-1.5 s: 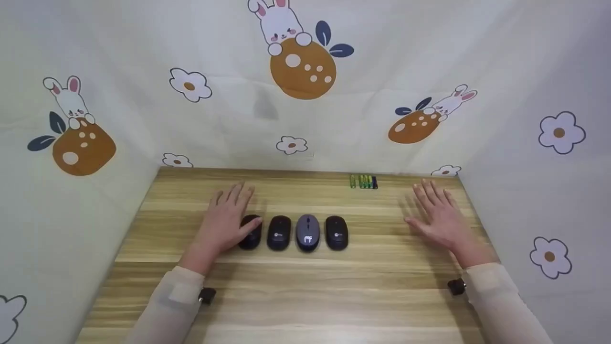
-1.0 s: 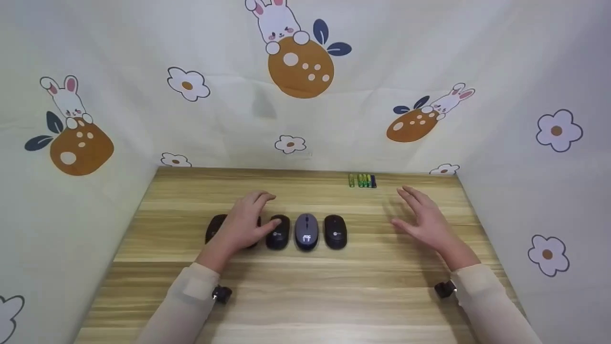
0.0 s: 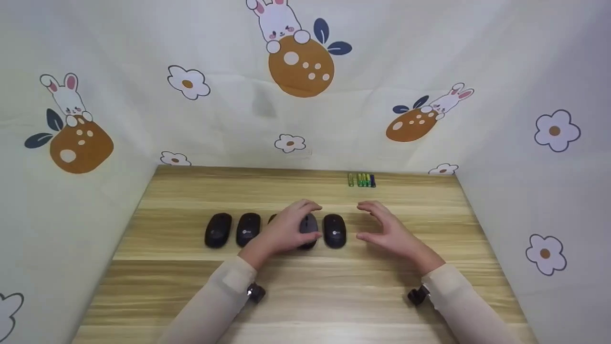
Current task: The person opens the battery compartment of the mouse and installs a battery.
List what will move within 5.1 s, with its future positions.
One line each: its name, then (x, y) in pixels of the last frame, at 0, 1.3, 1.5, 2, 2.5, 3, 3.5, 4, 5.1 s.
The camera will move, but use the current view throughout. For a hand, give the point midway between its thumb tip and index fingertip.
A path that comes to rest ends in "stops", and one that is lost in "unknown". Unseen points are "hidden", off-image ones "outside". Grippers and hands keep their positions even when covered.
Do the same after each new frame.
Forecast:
black wireless mouse: (334, 230) (335, 231) (335, 231) (336, 225) (335, 220) (333, 219) (334, 218) (335, 217) (335, 226)
left hand: (318, 224) (331, 234) (331, 234) (333, 227) (331, 223) stops
right hand: (353, 224) (333, 234) (332, 235) (334, 228) (335, 223) (333, 224) (333, 223) stops

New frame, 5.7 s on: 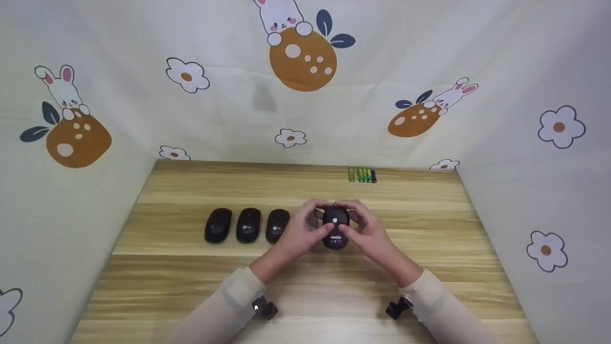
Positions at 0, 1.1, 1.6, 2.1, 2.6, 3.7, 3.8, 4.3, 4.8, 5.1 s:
black battery cover: (336, 213) (336, 219) (337, 217) (341, 210) (348, 204) (370, 194) (371, 193) stops
right hand: (333, 218) (332, 225) (332, 222) (337, 215) (344, 208) (366, 197) (368, 196) (370, 192) stops

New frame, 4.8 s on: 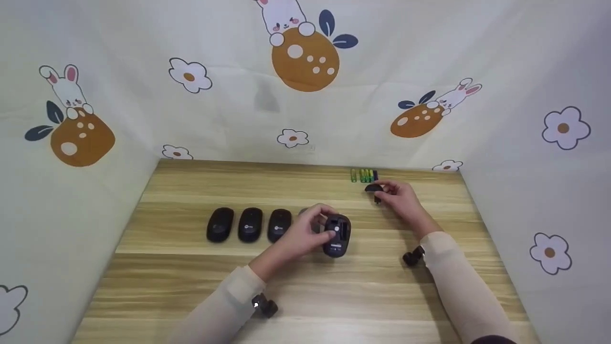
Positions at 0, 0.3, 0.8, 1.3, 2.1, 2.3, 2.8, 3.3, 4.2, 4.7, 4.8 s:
right hand: (370, 191) (370, 191) (371, 192) (371, 191) (373, 191) (374, 190) (376, 178) (372, 176) (376, 179) (380, 177) (381, 176)

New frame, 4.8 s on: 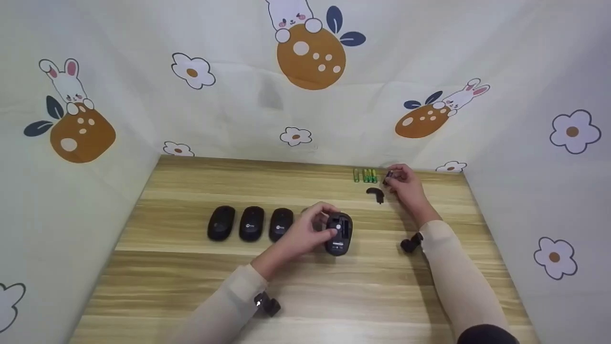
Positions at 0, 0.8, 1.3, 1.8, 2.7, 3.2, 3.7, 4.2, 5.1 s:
purple battery: (387, 178) (372, 187) (363, 196) (354, 208) (347, 226) stops
right hand: (384, 176) (369, 184) (359, 194) (350, 204) (340, 220) stops

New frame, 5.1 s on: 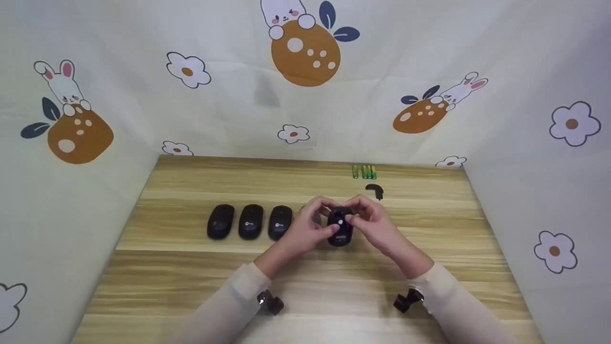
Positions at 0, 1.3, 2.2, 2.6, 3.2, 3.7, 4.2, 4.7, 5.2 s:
black wireless mouse: (340, 226) (340, 225) (341, 221) (346, 215) (352, 208) (354, 201) (358, 197) stops
purple battery: (347, 222) (347, 218) (347, 215) (352, 209) (358, 202) (360, 195) (363, 191) stops
left hand: (335, 219) (334, 216) (334, 213) (336, 212) (344, 211) (346, 203) (350, 199) (354, 197) (355, 198)
right hand: (340, 215) (338, 217) (338, 224) (343, 217) (348, 211) (353, 204) (355, 200) stops

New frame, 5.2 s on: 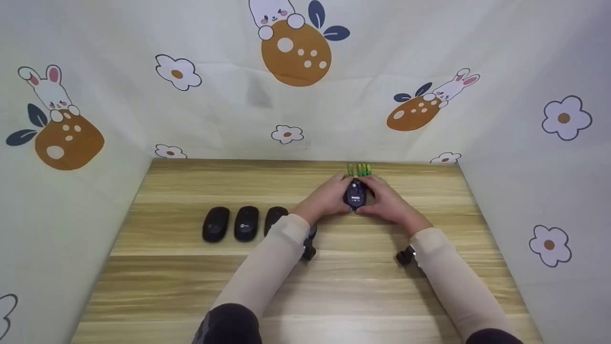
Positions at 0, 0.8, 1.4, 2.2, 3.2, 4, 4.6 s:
left hand: (350, 197) (351, 194) (349, 194) (330, 203) (303, 226) (301, 228) (306, 224)
right hand: (353, 197) (354, 196) (354, 196) (340, 207) (306, 226) (303, 228) (309, 223)

